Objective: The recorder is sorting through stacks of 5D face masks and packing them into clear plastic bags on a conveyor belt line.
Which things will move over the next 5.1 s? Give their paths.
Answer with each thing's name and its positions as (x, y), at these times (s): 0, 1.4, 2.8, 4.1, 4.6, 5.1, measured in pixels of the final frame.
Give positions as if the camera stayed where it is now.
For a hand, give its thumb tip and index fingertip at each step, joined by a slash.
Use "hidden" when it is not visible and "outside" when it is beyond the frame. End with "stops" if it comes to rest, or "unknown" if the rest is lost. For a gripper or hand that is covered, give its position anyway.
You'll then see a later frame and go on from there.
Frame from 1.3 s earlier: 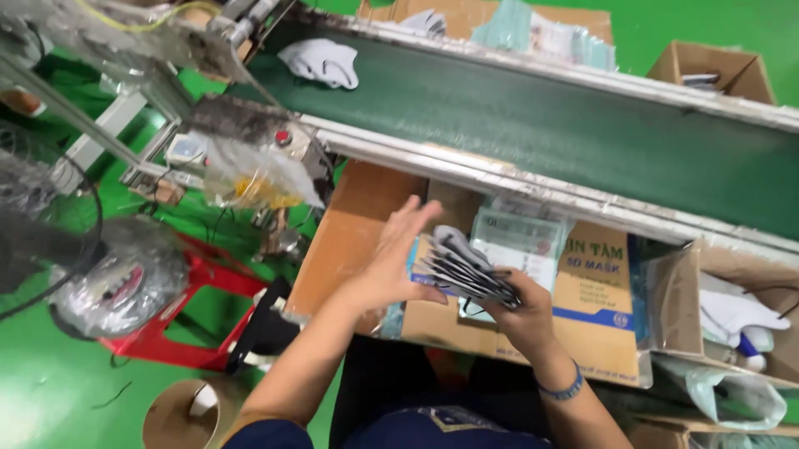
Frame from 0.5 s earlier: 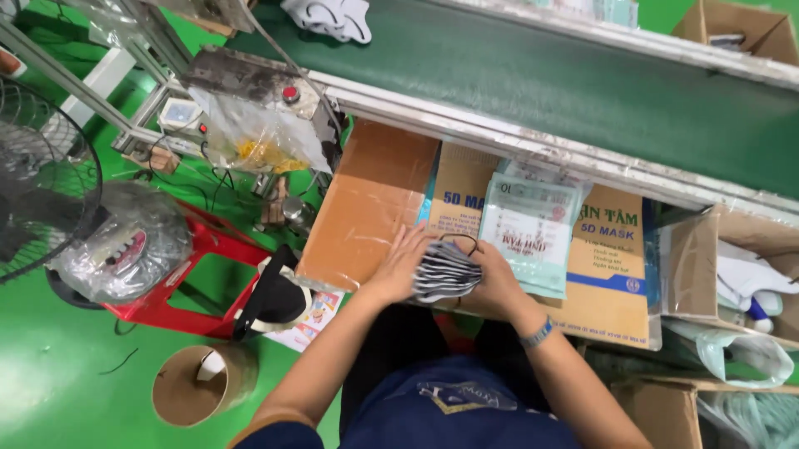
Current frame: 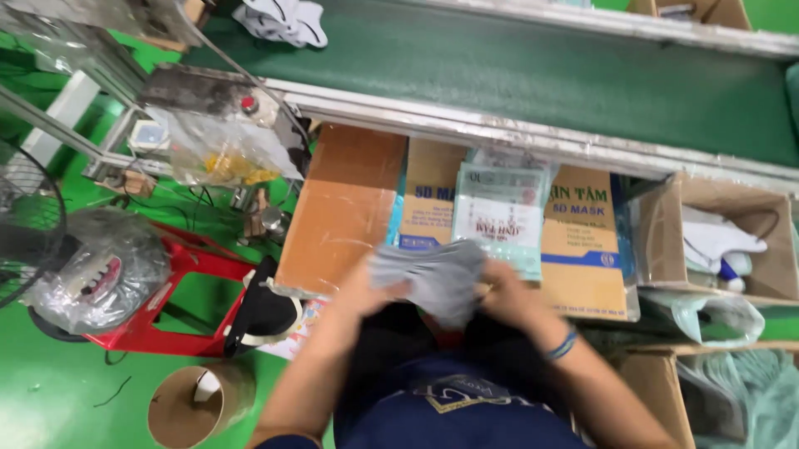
stack of grey face masks: (433, 277) (492, 295) (499, 323) hidden hidden hidden
clear printed plastic bag: (498, 218) (520, 251) (500, 313) hidden hidden hidden
stack of grey face masks: (282, 20) (282, 20) (282, 20) (282, 20) (282, 20) (353, 19)
left hand: (417, 281)/(424, 252) (474, 293)/(482, 279) (483, 303)/(484, 266) (424, 253)/(418, 231) (384, 116)/(376, 66) (368, 43)/(379, 30)
right hand: (468, 282)/(467, 260) (512, 238)/(499, 231) (510, 304)/(502, 294) (575, 252)/(583, 239) (550, 276)/(561, 263) unknown

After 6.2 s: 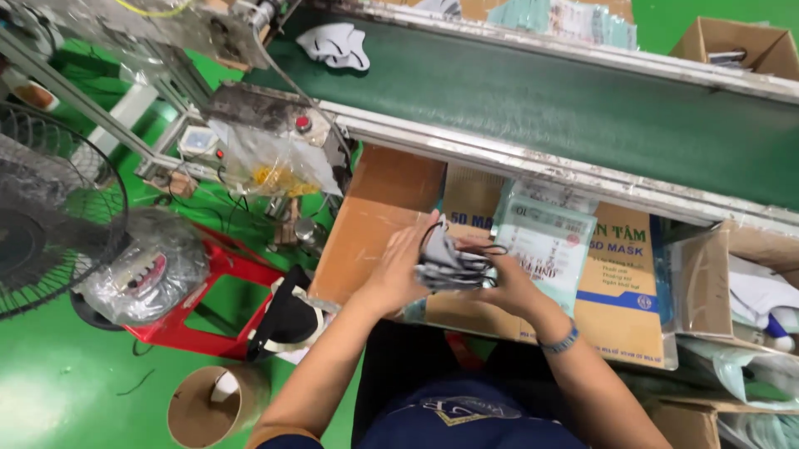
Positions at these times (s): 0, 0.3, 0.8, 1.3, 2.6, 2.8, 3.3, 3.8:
stack of grey face masks: (449, 262) (435, 259) (438, 285) (465, 304) (507, 262) (518, 270) (526, 342) (534, 344)
clear printed plastic bag: (544, 249) (544, 249) (544, 249) (544, 249) (546, 270) (521, 270) (522, 346) (527, 351)
left hand: (442, 279)/(432, 213) (434, 291)/(410, 211) (433, 285)/(432, 256) (433, 312)/(440, 278) (485, 278)/(488, 266) (479, 292)/(492, 283) (501, 338)/(496, 316) (494, 333)/(494, 326)
right hand: (459, 291)/(459, 248) (456, 282)/(453, 254) (451, 295)/(448, 268) (492, 302)/(488, 283) (488, 290)/(497, 251) (475, 324)/(473, 291) (530, 327)/(528, 325) (547, 326)/(546, 323)

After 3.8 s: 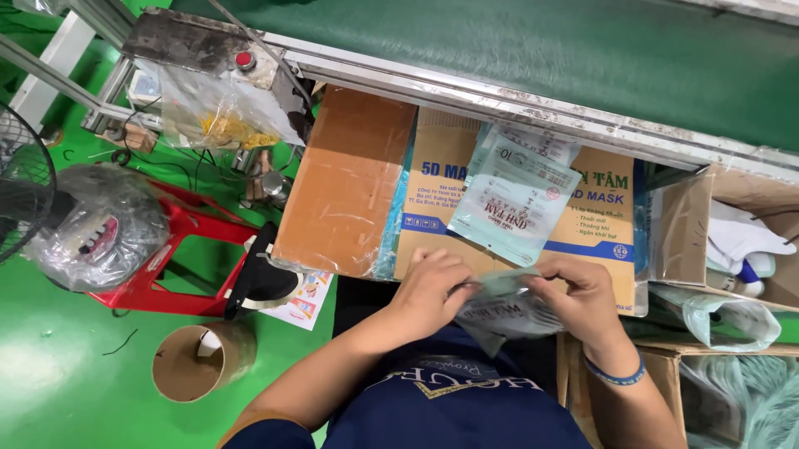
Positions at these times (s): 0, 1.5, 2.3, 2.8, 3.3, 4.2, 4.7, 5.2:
stack of grey face masks: outside outside outside outside (471, 152) (433, 222) (458, 219) (429, 246)
left hand: (472, 291)/(472, 284) (463, 255)/(457, 255) (387, 49)/outside outside (477, 172)/(467, 132) (430, 253)/(420, 197) (424, 263)/(423, 205) (412, 242)/(412, 205)
right hand: (529, 280)/(527, 277) (759, 159)/(782, 145) (566, 243)/(580, 227) (567, 258)/(587, 242) (453, 219)/(486, 160) (445, 237)/(439, 210) (444, 245)/(443, 232) (494, 245)/(495, 232)

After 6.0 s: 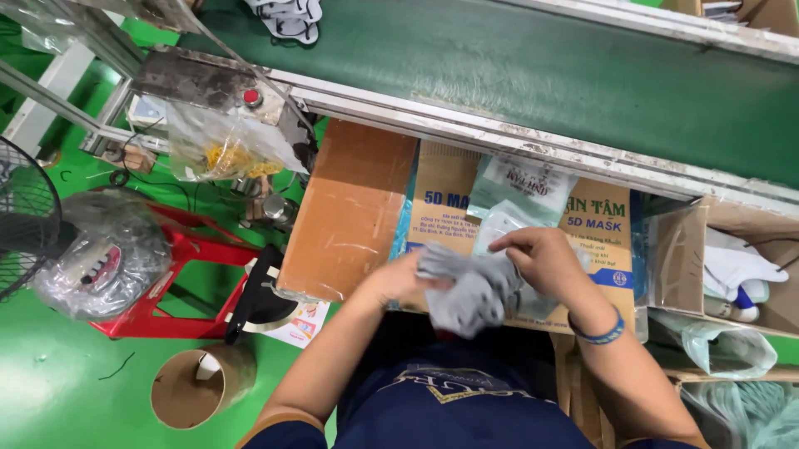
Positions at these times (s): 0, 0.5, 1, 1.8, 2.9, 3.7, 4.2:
stack of grey face masks: (468, 289) (468, 256) (506, 324) (519, 321) hidden hidden hidden
clear printed plastic bag: (531, 256) (522, 236) (514, 325) (515, 323) hidden hidden hidden
stack of grey face masks: (286, 17) (286, 17) (286, 17) (286, 17) (286, 17) (355, 23) (454, 99)
left hand: (451, 293)/(464, 272) (472, 266)/(477, 247) (498, 345)/(515, 326) (494, 313)/(492, 303) (442, 267)/(439, 260) (387, 59)/(386, 23) (421, 82)/(413, 68)
right hand: (513, 246)/(499, 242) (488, 254)/(494, 219) (491, 352)/(486, 306) (543, 304)/(534, 294) (559, 276)/(562, 270) (545, 272)/(550, 274) (522, 255)/(541, 226)

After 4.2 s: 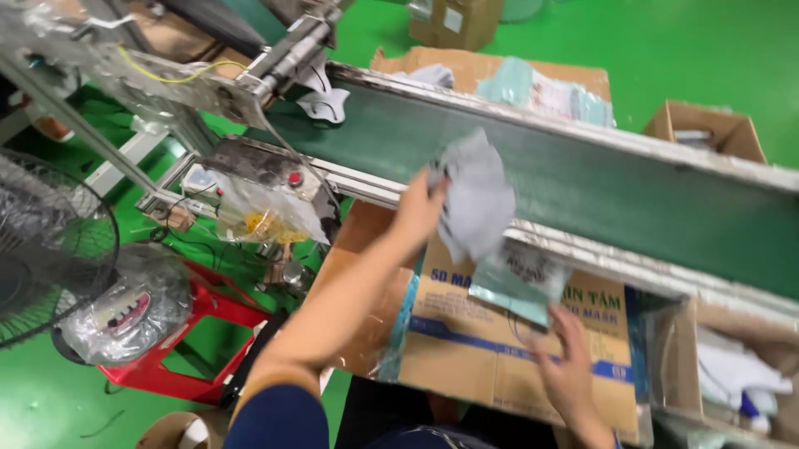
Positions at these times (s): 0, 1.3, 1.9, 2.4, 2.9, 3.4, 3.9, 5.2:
stack of grey face masks: (474, 196) (509, 349) (490, 371) (502, 380) (488, 341) (512, 316) (518, 439) hidden
clear printed plastic bag: (521, 278) (521, 278) (531, 288) (525, 290) (545, 342) (529, 307) (521, 432) hidden
left hand: (447, 178)/(440, 166) (470, 388)/(476, 326) (471, 366)/(491, 313) (496, 379)/(504, 357) (486, 331)/(491, 317) (491, 334)/(502, 322) (510, 437)/(513, 420) (457, 343)/(458, 327)
right hand: (530, 341)/(549, 314) (483, 374)/(486, 351) (515, 317)/(520, 317) (517, 307)/(522, 292) (536, 323)/(530, 309) (483, 361)/(488, 323) (525, 430)/(519, 409) (788, 338)/(760, 334)

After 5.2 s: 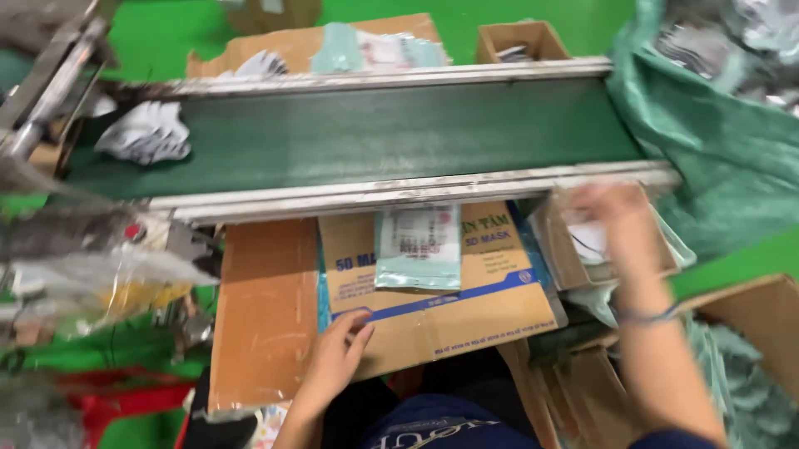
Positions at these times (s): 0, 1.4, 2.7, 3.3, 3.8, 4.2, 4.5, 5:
stack of grey face masks: (146, 133) (146, 133) (227, 132) (374, 294) (370, 334) (406, 308) (366, 359) (417, 341)
clear printed plastic bag: (418, 247) (407, 244) (399, 250) stops
left hand: (366, 325)/(362, 309) (372, 260)/(357, 241) (244, 137)/(237, 134) (352, 327)/(313, 268) (382, 362)/(363, 310) (380, 375)/(367, 310) (348, 360)/(352, 336) (415, 340)/(409, 317)
right hand: (593, 194)/(577, 199) (438, 252)/(449, 243) (448, 256)/(456, 244) (395, 315)/(387, 292) (383, 362)/(370, 317) (399, 339)/(394, 316) (413, 293)/(408, 282) (414, 264)/(413, 257)

